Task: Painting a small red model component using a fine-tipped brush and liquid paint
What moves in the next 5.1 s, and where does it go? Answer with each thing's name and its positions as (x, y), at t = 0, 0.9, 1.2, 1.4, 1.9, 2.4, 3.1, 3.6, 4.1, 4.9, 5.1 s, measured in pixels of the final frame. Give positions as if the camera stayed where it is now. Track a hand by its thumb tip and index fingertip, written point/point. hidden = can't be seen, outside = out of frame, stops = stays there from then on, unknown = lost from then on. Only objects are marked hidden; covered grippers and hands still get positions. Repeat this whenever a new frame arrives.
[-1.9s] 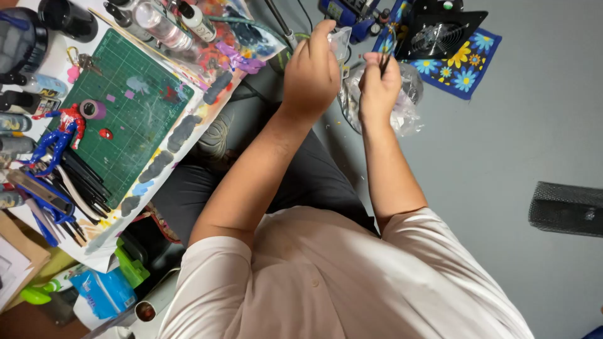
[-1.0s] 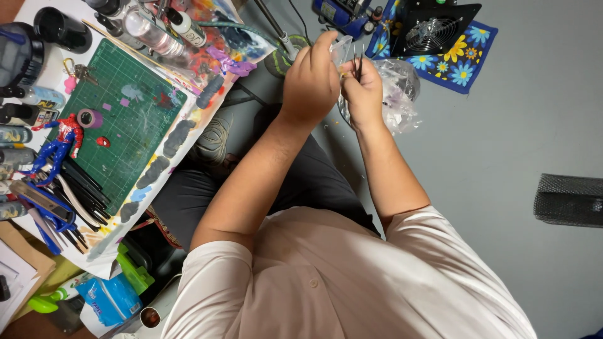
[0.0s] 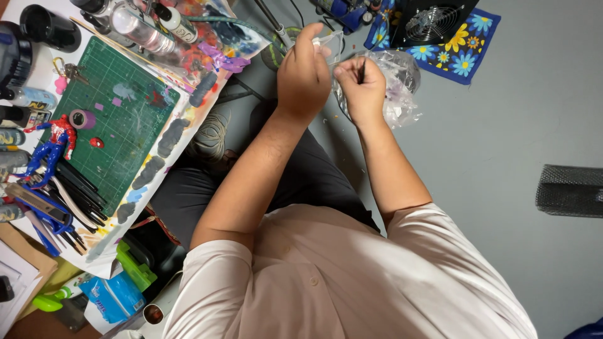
clear hinged plastic case: (329, 49) (331, 63) (331, 63) (333, 63) (318, 53) (143, 108) (110, 127) stops
black tweezers: (362, 73) (367, 75) (386, 69) (371, 88) (375, 75) (349, 88) (151, 104) (148, 97) stops
left hand: (312, 53)/(319, 28) (312, 53)/(319, 32) (308, 53)/(314, 31) (307, 56)/(315, 34) (294, 57)/(289, 30) (105, 125)/(98, 106) (135, 160)/(123, 147) (143, 162)/(131, 145) (136, 164)/(129, 149) (94, 207)/(97, 205) outside
right hand: (337, 69)/(342, 72) (348, 73)/(353, 80) (367, 70)/(366, 79) (344, 93)/(355, 78) (360, 71)/(360, 64) (344, 91)/(344, 87) (157, 105)/(152, 103) (149, 112)/(150, 111) (154, 136)/(152, 136) (167, 171)/(169, 166) (194, 179)/(192, 182)

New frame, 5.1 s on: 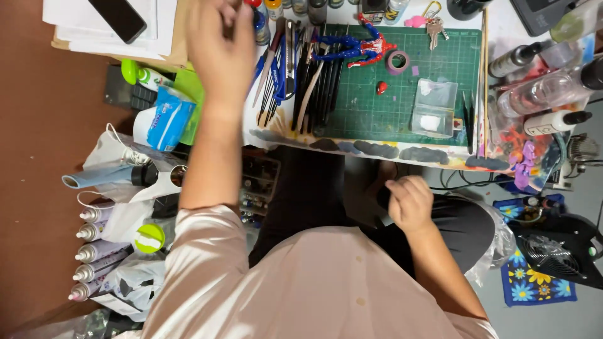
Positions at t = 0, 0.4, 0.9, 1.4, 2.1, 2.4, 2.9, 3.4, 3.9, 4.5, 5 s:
red paint bottle with blue label: (253, 4) outside (292, 84) (554, 230) (485, 240) (455, 209) (452, 210) (448, 206) (437, 192) (435, 205) (436, 196)
left hand: (243, 9)/(234, 25) outside (272, 90)/(276, 82) (379, 127)/(385, 119) (365, 87)/(359, 91) (360, 87)/(355, 84) (405, 137)/(409, 120) (428, 126)/(421, 129) (426, 128)/(419, 132) (427, 128)/(422, 130) (423, 133)/(422, 130)
right hand: (396, 189)/(388, 184) (389, 180)/(382, 177) (376, 201)/(382, 185) (602, 246)/(602, 217) (509, 250)/(488, 220) (459, 217)/(466, 199) (463, 211)/(466, 197) (454, 210)/(468, 197) (439, 202)/(454, 185) (444, 206)/(454, 189) (438, 205)/(453, 187)

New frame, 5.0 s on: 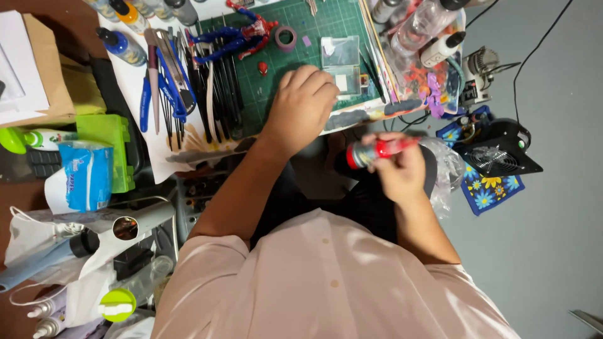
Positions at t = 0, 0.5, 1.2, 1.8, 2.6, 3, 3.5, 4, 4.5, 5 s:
red paint bottle with blue label: (370, 152) (370, 155) (365, 166) (365, 158) (360, 153) (382, 127) (404, 97) (392, 90) stops
left hand: (335, 98)/(333, 96) (361, 143)/(365, 131) (355, 174)/(333, 160) (359, 155)/(335, 152) (352, 141)/(351, 137) (310, 69)/(312, 67) (326, 99)/(337, 94) (320, 102)/(333, 98) stops
right hand: (375, 160)/(382, 138) (375, 161)/(366, 141) (366, 173)/(361, 154) (371, 169)/(364, 146) (358, 164)/(363, 140) (378, 136)/(387, 113) (399, 104)/(412, 85) (387, 99)/(395, 74) stops

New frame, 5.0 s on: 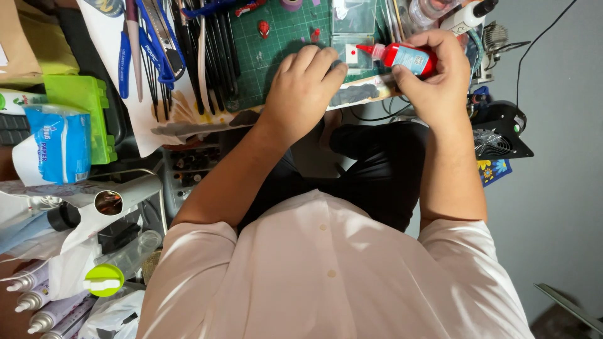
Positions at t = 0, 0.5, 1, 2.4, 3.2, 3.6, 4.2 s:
red paint bottle with blue label: (408, 59) (405, 67) (403, 63) (408, 65) (411, 62) (414, 66) (413, 114)
small red bottle cap: (316, 35) (316, 35) (316, 35) (316, 35) (331, 42) (340, 46) (370, 95)
left hand: (329, 73)/(341, 69) (325, 69)/(339, 70) (323, 74)/(337, 75) (324, 70)/(338, 71) (299, 40)/(307, 44) (346, 47)/(349, 42) (380, 97)/(382, 89)
right hand: (400, 70)/(413, 45) (395, 75)/(411, 56) (395, 73)/(406, 50) (398, 72)/(414, 54) (401, 67)/(418, 50) (402, 70)/(421, 54) (395, 119)/(414, 100)

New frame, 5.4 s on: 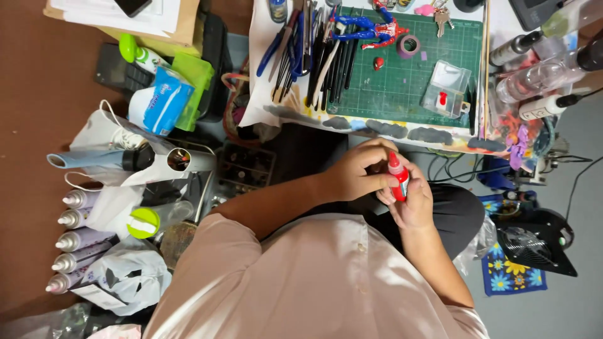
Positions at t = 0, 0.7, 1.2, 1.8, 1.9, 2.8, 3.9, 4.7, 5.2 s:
red paint bottle with blue label: (399, 181) outside outside outside outside outside outside hidden hidden
small red bottle cap: (392, 156) outside outside outside outside hidden hidden hidden hidden
white dropper bottle: (541, 107) (541, 107) (541, 107) (541, 107) (541, 107) (461, 221) (418, 202) (410, 205) (428, 185)
black bottle cap: (568, 100) (568, 100) (568, 100) (568, 100) (568, 100) (485, 203) (429, 192) (431, 179) (432, 170)
left hand: (397, 181)/(395, 169) outside outside (237, 23)/(229, 44) (286, 54)/(284, 70) (416, 173)/(412, 175) (420, 184)/(437, 165) (422, 196)/(410, 183) (435, 180)/(426, 162)
right hand: (422, 178)/(399, 163) (379, 167)/(376, 163) (378, 169)/(371, 169) (547, 147)/(544, 145) (552, 120)/outside (469, 222)/(491, 178) (420, 209)/(449, 174) (424, 191)/(407, 192) (437, 188)/(433, 173)

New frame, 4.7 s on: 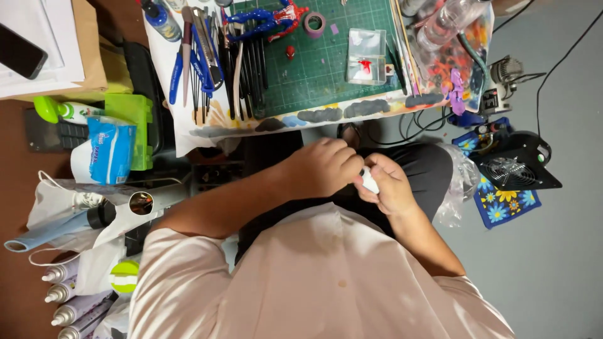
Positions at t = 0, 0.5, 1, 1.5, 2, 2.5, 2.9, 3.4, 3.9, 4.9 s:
white dropper bottle: (369, 182) (379, 158) (380, 145) (415, 76) (406, 66) (405, 65) (405, 65) (406, 64) (407, 64) (407, 107)
black bottle cap: (370, 157) (365, 150) (360, 134) (333, 79) (338, 83) (338, 83) (338, 82) (338, 83) (338, 82) (371, 91)
left hand: (364, 178)/(352, 166) (372, 158)/(360, 142) (372, 140)/(363, 127) (346, 81)/(335, 80) (350, 87)/(340, 82) (350, 86)/(339, 84) (350, 86)/(338, 84) (349, 87)/(338, 83) (348, 86)/(339, 83) (382, 90)/(385, 90)
right hand: (374, 166)/(361, 171) (384, 161)/(379, 145) (381, 150)/(382, 136) (408, 82)/(424, 62) (399, 72)/(417, 49) (399, 73)/(417, 52) (398, 72)/(417, 53) (399, 73)/(418, 54) (399, 72)/(419, 54) (393, 118)/(412, 113)

